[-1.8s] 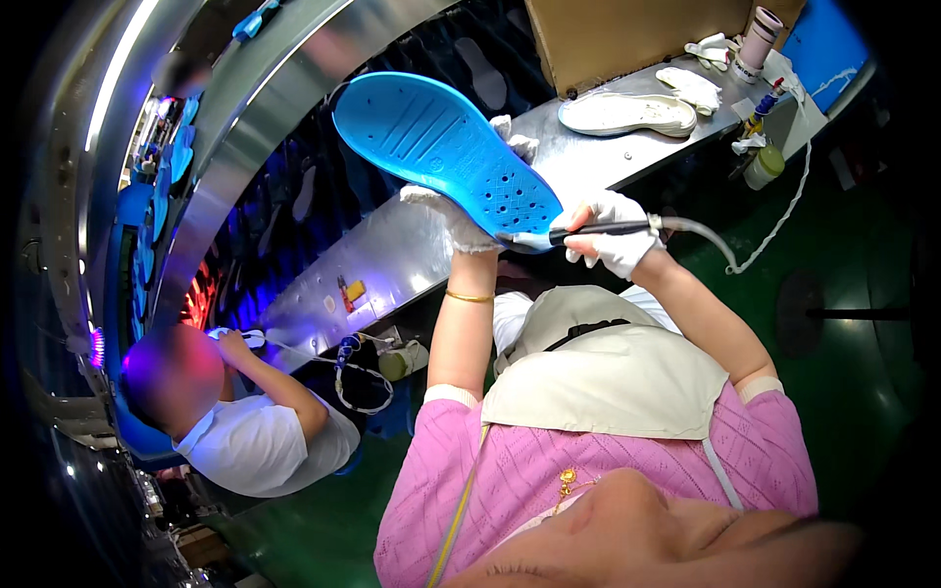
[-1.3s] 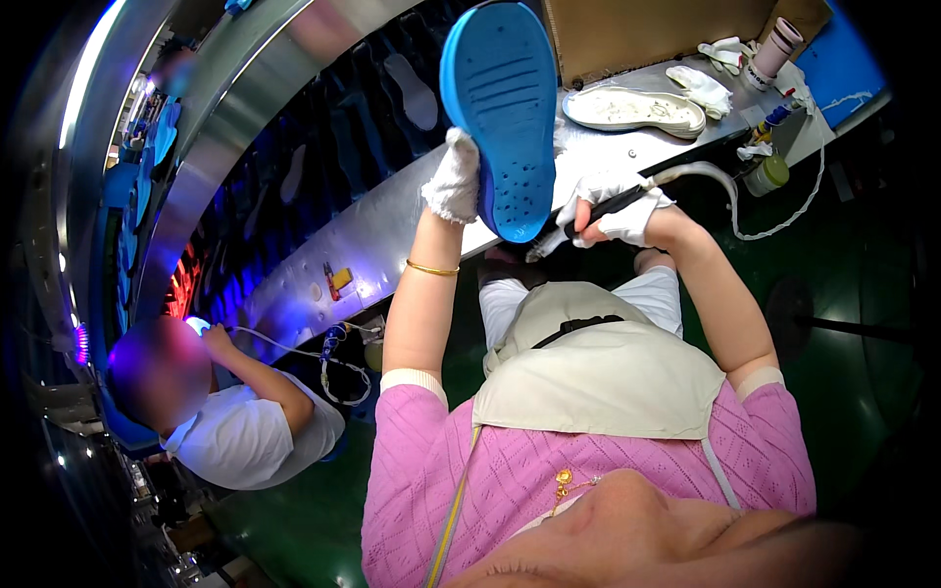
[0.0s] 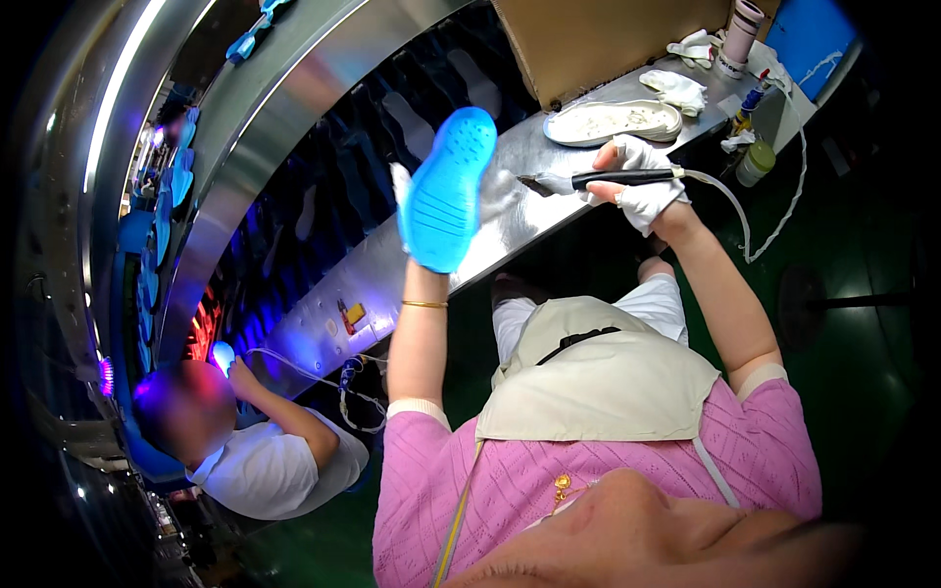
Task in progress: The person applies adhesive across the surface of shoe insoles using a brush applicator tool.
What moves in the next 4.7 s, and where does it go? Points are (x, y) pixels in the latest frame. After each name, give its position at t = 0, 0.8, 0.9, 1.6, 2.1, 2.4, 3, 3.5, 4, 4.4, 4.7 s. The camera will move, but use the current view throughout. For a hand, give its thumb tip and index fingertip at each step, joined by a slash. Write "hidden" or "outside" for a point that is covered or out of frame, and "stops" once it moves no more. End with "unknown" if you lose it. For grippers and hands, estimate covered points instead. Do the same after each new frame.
black brush applicator with hose: (610, 178) (577, 228) (578, 257) (583, 240) (584, 238) (575, 256) (580, 264) (567, 247) (586, 213) (591, 206) (626, 133)
blue shoe sole: (448, 188) (538, 229) (531, 226) (494, 214) (487, 170) (474, 158) (474, 149) (520, 160) (539, 180) (542, 182) (534, 196)
left hand: (392, 167)/(462, 142) (479, 202)/(522, 179) (471, 201)/(515, 176) (423, 200)/(479, 167) (435, 206)/(488, 163) (431, 203)/(477, 155) (415, 184)/(478, 139) (459, 152)/(510, 152) (506, 152)/(538, 165) (493, 158)/(543, 172) (482, 185)/(557, 184)
right hand: (591, 188)/(598, 171) (560, 232)/(561, 219) (557, 254)/(554, 242) (557, 259)/(558, 249) (559, 256)/(561, 248) (550, 263)/(549, 255) (566, 288)/(564, 281) (552, 264)/(548, 260) (580, 248)/(573, 236) (569, 232)/(568, 219) (595, 134)/(599, 130)

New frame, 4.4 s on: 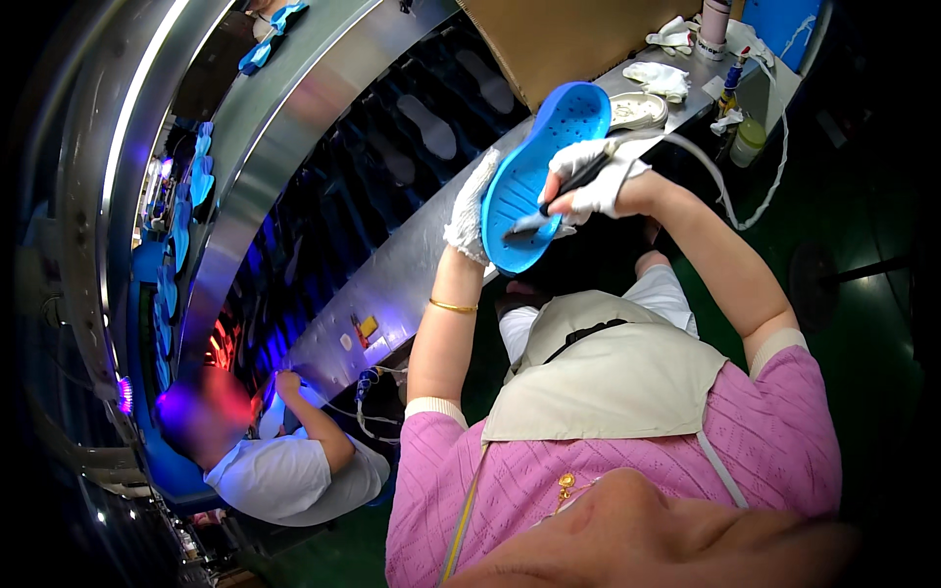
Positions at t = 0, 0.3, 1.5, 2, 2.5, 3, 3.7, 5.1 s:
black brush applicator with hose: (576, 182) (604, 115) (579, 205) (587, 197) (610, 170) (582, 171) (612, 196) (527, 279)
blue shoe sole: (535, 173) (528, 186) (506, 177) (475, 174) (328, 6) stops
blue shoe sole: (201, 184) (201, 184) (201, 184) (201, 184) (201, 184) (190, 183) (204, 253) (486, 297)
left hand: (485, 151)/(534, 161) (477, 176)/(547, 170) (449, 188)/(504, 169) (419, 199)/(474, 167) (295, 35)/(297, 30) (222, 195)/(213, 192) (119, 330)/(141, 299) (421, 256)/(477, 219)
right hand: (559, 209)/(557, 197) (576, 120)/(578, 115) (571, 210)/(563, 211) (566, 196)/(564, 196) (578, 185)/(581, 174) (566, 187)/(568, 169) (587, 208)/(591, 191) (503, 282)/(502, 272)

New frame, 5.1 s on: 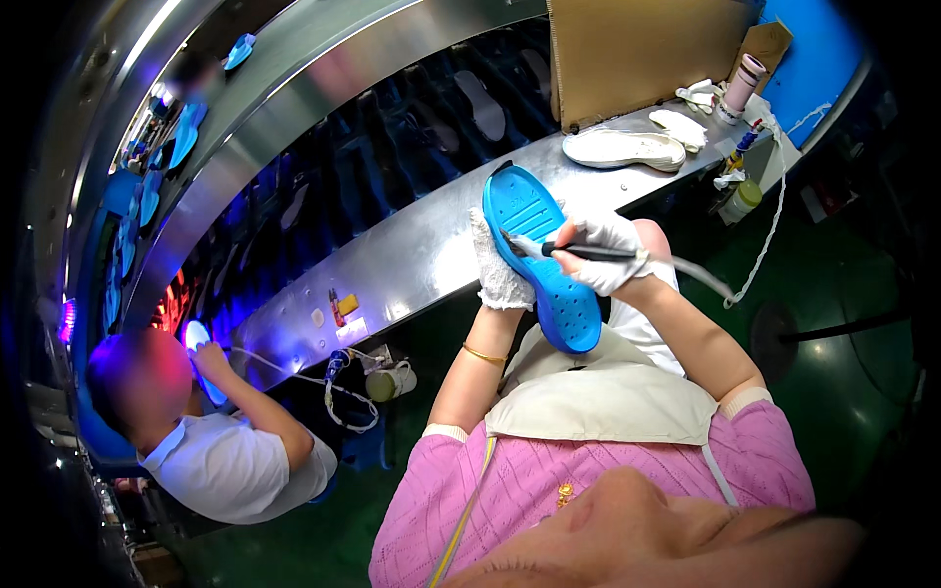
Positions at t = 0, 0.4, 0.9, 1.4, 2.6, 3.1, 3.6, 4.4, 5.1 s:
black brush applicator with hose: (582, 251) (626, 265) (620, 257) (606, 215) (594, 209) (603, 199) (629, 189) (599, 238) (599, 228)
blue shoe sole: (543, 260) (570, 276) (545, 198) (497, 148) (535, 161) (531, 160) (516, 197) (557, 207) (523, 188)
left hand: (469, 213)/(524, 195) (495, 239)/(570, 224) (486, 205)/(547, 182) (424, 190)/(505, 122) (519, 124)/(544, 153) (513, 119)/(534, 144) (459, 174)/(512, 164) (495, 181)/(536, 167) (454, 163)/(513, 150)
right hand: (558, 251)/(561, 240) (600, 273)/(604, 265) (597, 260)/(597, 249) (578, 222)/(575, 219) (579, 238)/(574, 227) (585, 223)/(583, 212) (604, 198)/(612, 183) (582, 232)/(582, 217) (575, 239)/(575, 229)

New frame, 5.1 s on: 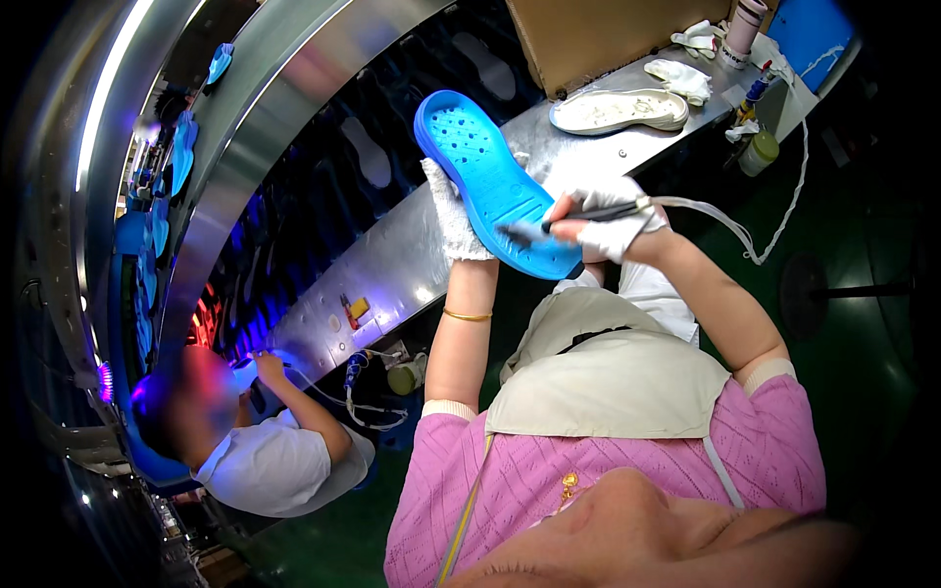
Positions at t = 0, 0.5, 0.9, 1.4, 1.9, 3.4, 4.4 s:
black brush applicator with hose: (585, 218) (581, 224) (583, 214) (579, 233) (565, 231) (590, 230) (595, 148)
blue shoe sole: (494, 188) (484, 147) (464, 143) (460, 127) (490, 126) (495, 136) (525, 181)
left hand: (425, 168)/(488, 140) (431, 185)/(484, 136) (414, 189)/(469, 128) (402, 169)/(472, 114) (423, 141)/(488, 125) (439, 140)/(501, 121) (464, 186)/(531, 161)
right hand: (561, 233)/(559, 221) (560, 240)/(561, 231) (549, 232)/(550, 223) (558, 257)/(554, 247) (552, 245)/(546, 238) (560, 257)/(559, 247) (566, 165)/(571, 156)

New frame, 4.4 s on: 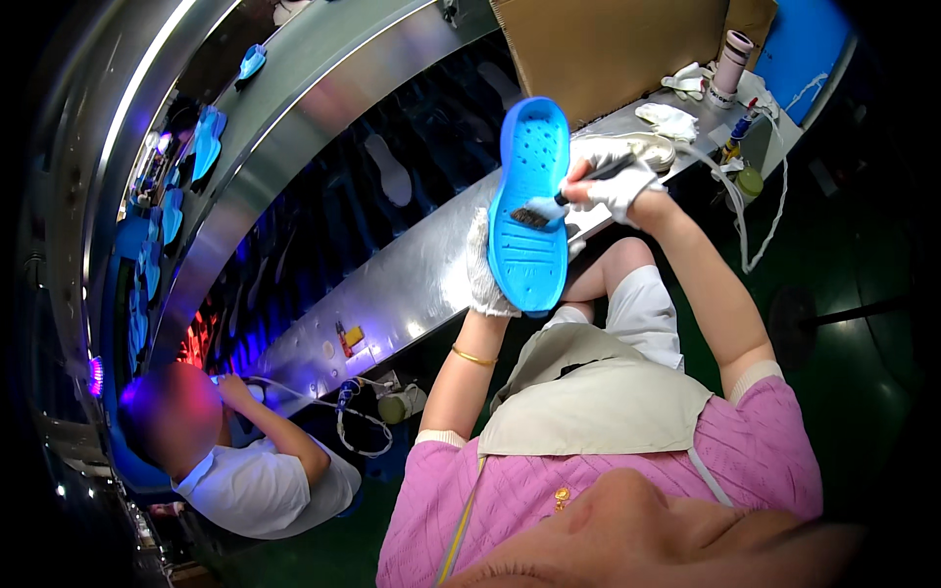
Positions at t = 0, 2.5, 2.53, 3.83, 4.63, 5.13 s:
black brush applicator with hose: (591, 179) (612, 200) (612, 199) (610, 193) (561, 217) (548, 271)
blue shoe sole: (529, 206) outside outside outside hidden hidden
blue shoe sole: (206, 144) (206, 144) (206, 144) (280, 212) (528, 282) (526, 280)
left hand: (473, 210)/(534, 191) (270, 98)/(250, 75) (257, 115)/(235, 91) (140, 255)/(165, 231) (447, 252)/(503, 218) (444, 248)/(497, 218)
right hand: (565, 194)/(570, 186) (588, 214)/(598, 198) (586, 213)/(596, 198) (593, 198)/(598, 184) (531, 225)/(537, 213) (531, 276)/(529, 264)

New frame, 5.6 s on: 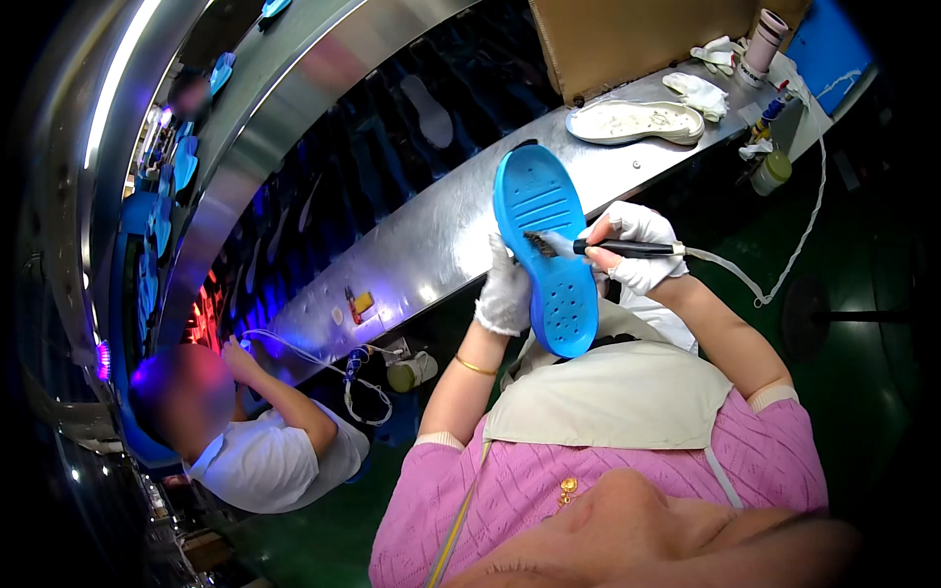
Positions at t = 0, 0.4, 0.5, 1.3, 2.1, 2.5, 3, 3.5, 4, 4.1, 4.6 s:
black brush applicator with hose: (615, 248) (596, 256) (585, 266) (597, 224) (591, 208) (606, 184) (623, 176) (620, 194) (591, 257) (603, 231) (621, 185)
blue shoe sole: (545, 250) (513, 208) (492, 199) (459, 153) (513, 152) (505, 156) (511, 212) (559, 218) (518, 187) (519, 192) (522, 165)
left hand: (483, 226)/(547, 211) (460, 217)/(532, 186) (440, 211)/(513, 168) (399, 205)/(493, 123) (496, 110)/(526, 136) (478, 108)/(514, 128) (457, 171)/(514, 163) (500, 183)/(550, 167) (458, 168)/(514, 147) (451, 166)/(512, 144) (451, 184)/(509, 151)
right hand: (583, 262)/(590, 252) (573, 265)/(580, 255) (567, 277)/(571, 265) (579, 248)/(577, 231) (578, 236)/(571, 227) (588, 210)/(587, 203) (594, 185)/(598, 167) (585, 198)/(587, 185) (573, 250)/(569, 235) (575, 240)/(573, 224) (585, 195)/(587, 185)

